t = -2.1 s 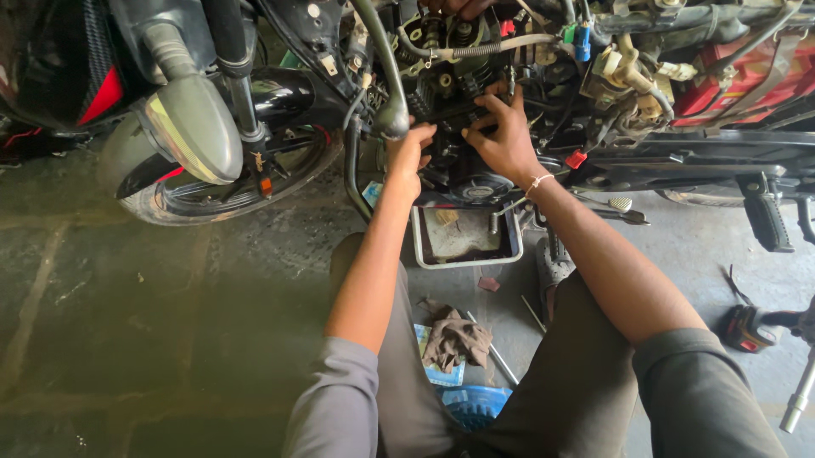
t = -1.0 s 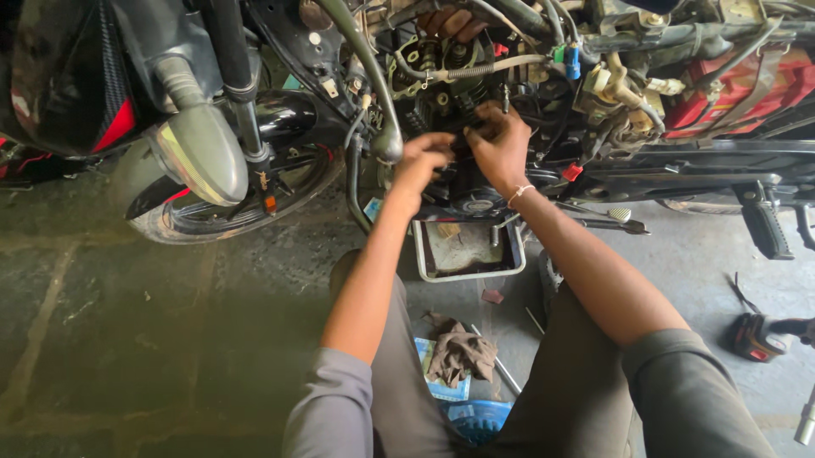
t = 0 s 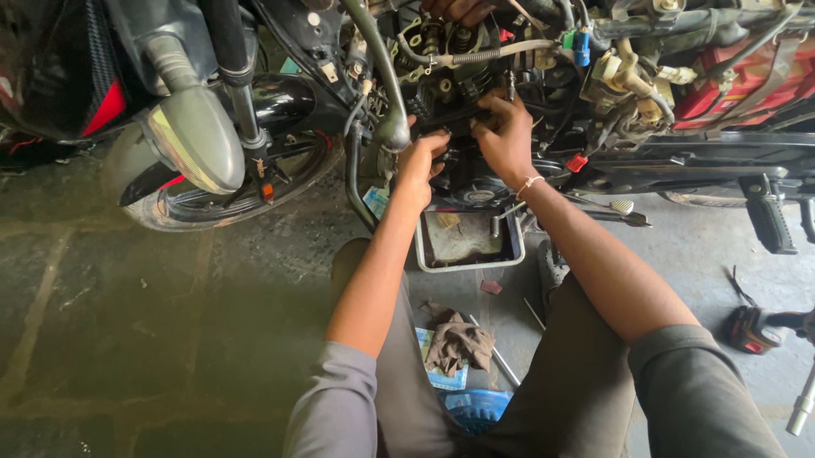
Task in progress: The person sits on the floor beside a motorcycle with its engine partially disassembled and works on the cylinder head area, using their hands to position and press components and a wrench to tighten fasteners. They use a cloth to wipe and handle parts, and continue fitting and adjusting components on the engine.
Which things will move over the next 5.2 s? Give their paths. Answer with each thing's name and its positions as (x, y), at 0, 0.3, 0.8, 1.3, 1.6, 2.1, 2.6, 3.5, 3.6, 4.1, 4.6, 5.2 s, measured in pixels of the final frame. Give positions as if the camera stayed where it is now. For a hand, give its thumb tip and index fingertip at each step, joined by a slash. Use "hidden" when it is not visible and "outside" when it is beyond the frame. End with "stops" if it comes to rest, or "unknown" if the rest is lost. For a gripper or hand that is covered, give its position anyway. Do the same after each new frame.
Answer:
left hand: (442, 141)/(414, 119) (441, 135)/(409, 118) (424, 118)/(409, 115) (419, 114)/(410, 119) (418, 117)/(409, 121) (416, 115)/(409, 120) (415, 118)/(411, 120) (427, 129)/(411, 116) (426, 131)/(411, 115) (432, 126)/(424, 118) unknown
right hand: (476, 123)/(481, 108) (477, 127)/(484, 113) (475, 130)/(481, 114) (478, 133)/(481, 115) (481, 140)/(481, 120) (479, 141)/(481, 120) (488, 125)/(490, 107) (473, 142)/(476, 119) (472, 142)/(476, 119) (475, 172)/(469, 135) (469, 272)/(455, 248) (451, 318)/(461, 312)

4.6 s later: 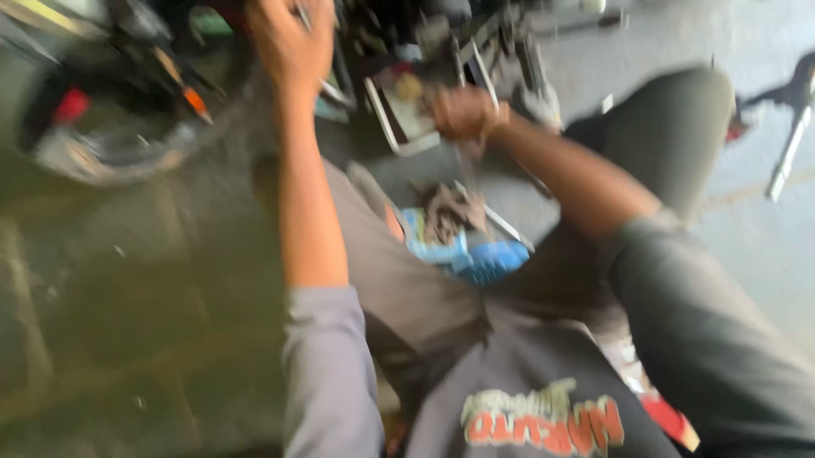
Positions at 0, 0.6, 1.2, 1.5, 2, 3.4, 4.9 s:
brown cloth rag: (452, 212) (439, 214) (418, 91) (330, 18) (436, 13) (441, 22) (405, 40)
right hand: (440, 134)/(418, 112) (434, 190)/(442, 182) (445, 42)/(419, 25) (353, 69)/outside outside outside/(414, 4) (389, 14)/(378, 26)

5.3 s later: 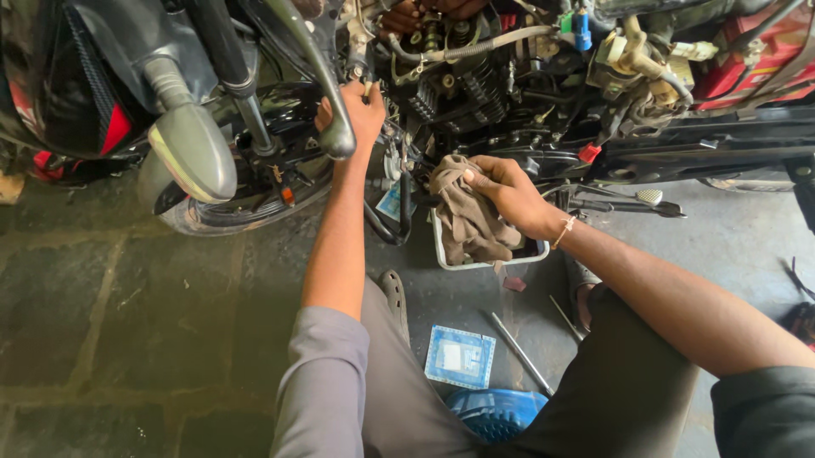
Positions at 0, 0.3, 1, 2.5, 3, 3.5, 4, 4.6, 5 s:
brown cloth rag: (469, 210) (467, 209) (460, 224) (470, 212) (467, 207) (494, 211) (505, 206) (508, 195) (515, 179)
left hand: (376, 86)/(366, 98) (369, 90)/(366, 95) (369, 94)/(363, 89) (381, 175)/(379, 165) (409, 201)/(392, 170) (422, 179)/(408, 166) (419, 157)/(409, 148) (421, 166)/(409, 155) (428, 201)/(420, 202)
right hand: (466, 175)/(456, 179) (463, 175)/(451, 174) (454, 188)/(447, 192) (465, 178)/(457, 179) (464, 170)/(456, 173) (481, 169)/(474, 170) (493, 166)/(486, 164) (499, 156)/(491, 153) (512, 141)/(513, 124)

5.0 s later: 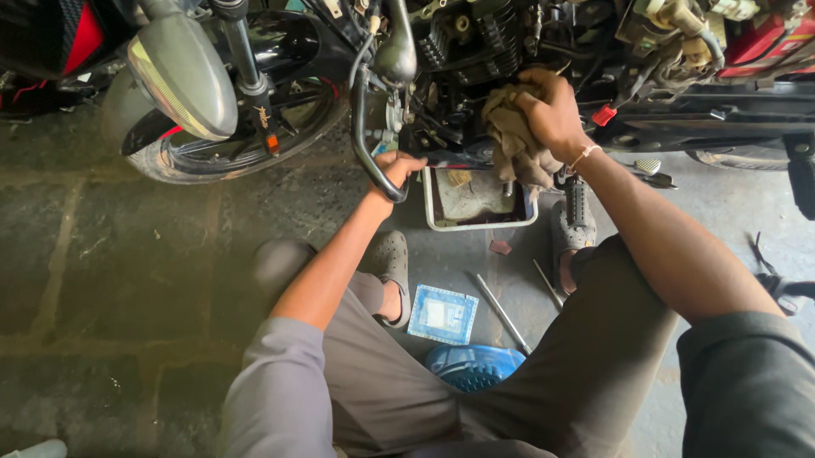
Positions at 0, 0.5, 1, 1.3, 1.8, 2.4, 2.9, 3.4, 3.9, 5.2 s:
brown cloth rag: (516, 137) (512, 128) (502, 128) (498, 132) (486, 139) (474, 147) (516, 143) (524, 151) (482, 121) (487, 119)
left hand: (423, 155)/(414, 156) (339, 122)/(337, 119) (433, 44)/(423, 37) (422, 35)/(430, 39) (422, 33)/(428, 31) (424, 36)/(437, 45) (423, 33)/(438, 44) (515, 103)/(520, 96) (466, 79)/(470, 73) (414, 22)/(439, 62)
right hand: (517, 95)/(519, 77) (509, 95)/(525, 59) (502, 86)/(527, 43) (488, 83)/(525, 24) (491, 90)/(527, 33) (487, 97)/(519, 60) (543, 49)/(549, 59) (526, 60)/(529, 68) (469, 111)/(488, 76) (495, 50)/(517, 47)

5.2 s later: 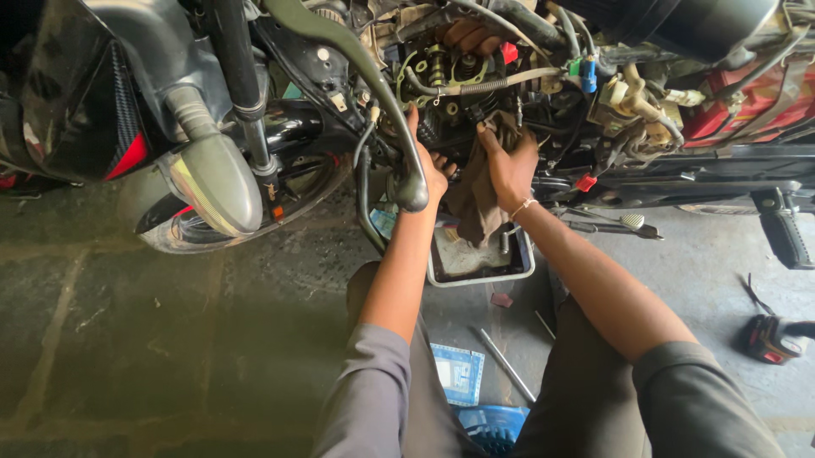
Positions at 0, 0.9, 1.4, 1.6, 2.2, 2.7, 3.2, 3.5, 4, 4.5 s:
brown cloth rag: (479, 184) (471, 177) (469, 175) (467, 170) (470, 174) (467, 172) stops
left hand: (408, 107)/(431, 136) (415, 105)/(435, 113) (415, 101)/(432, 98) (414, 100)/(431, 100) (413, 104)/(429, 96) (415, 100)/(430, 96) (413, 96)/(430, 91) (411, 97)/(428, 90) (408, 106)/(421, 94) (410, 104)/(421, 88)
right hand: (482, 127)/(501, 123) (471, 117)/(499, 115) (460, 122)/(512, 114) (459, 122)/(528, 121) (459, 125)/(523, 119) (459, 123)/(519, 116) (458, 121)/(520, 113) (457, 123)/(522, 114) (458, 127)/(513, 116) (459, 122)/(514, 113)

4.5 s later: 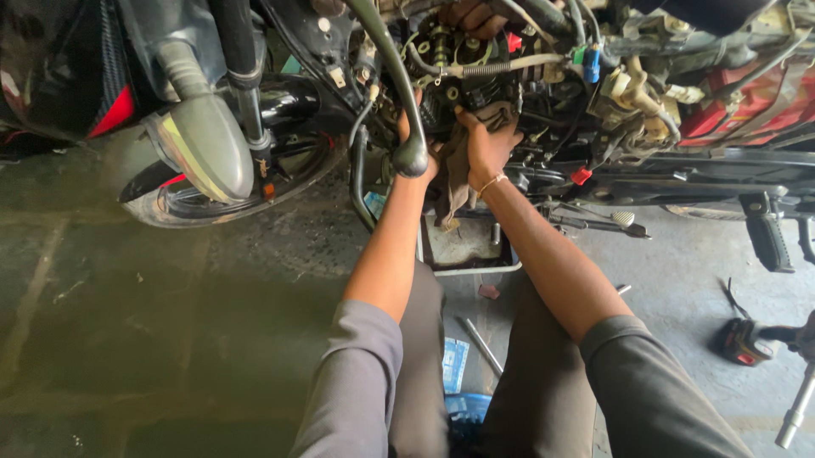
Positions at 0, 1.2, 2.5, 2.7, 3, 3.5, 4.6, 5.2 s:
left hand: (410, 87)/(421, 71) (410, 86)/(424, 80) (411, 88)/(425, 85) (407, 88)/(423, 83) (407, 89)/(423, 76) (422, 84)/(433, 67) (441, 106)/(411, 91) (450, 88)/(426, 53)

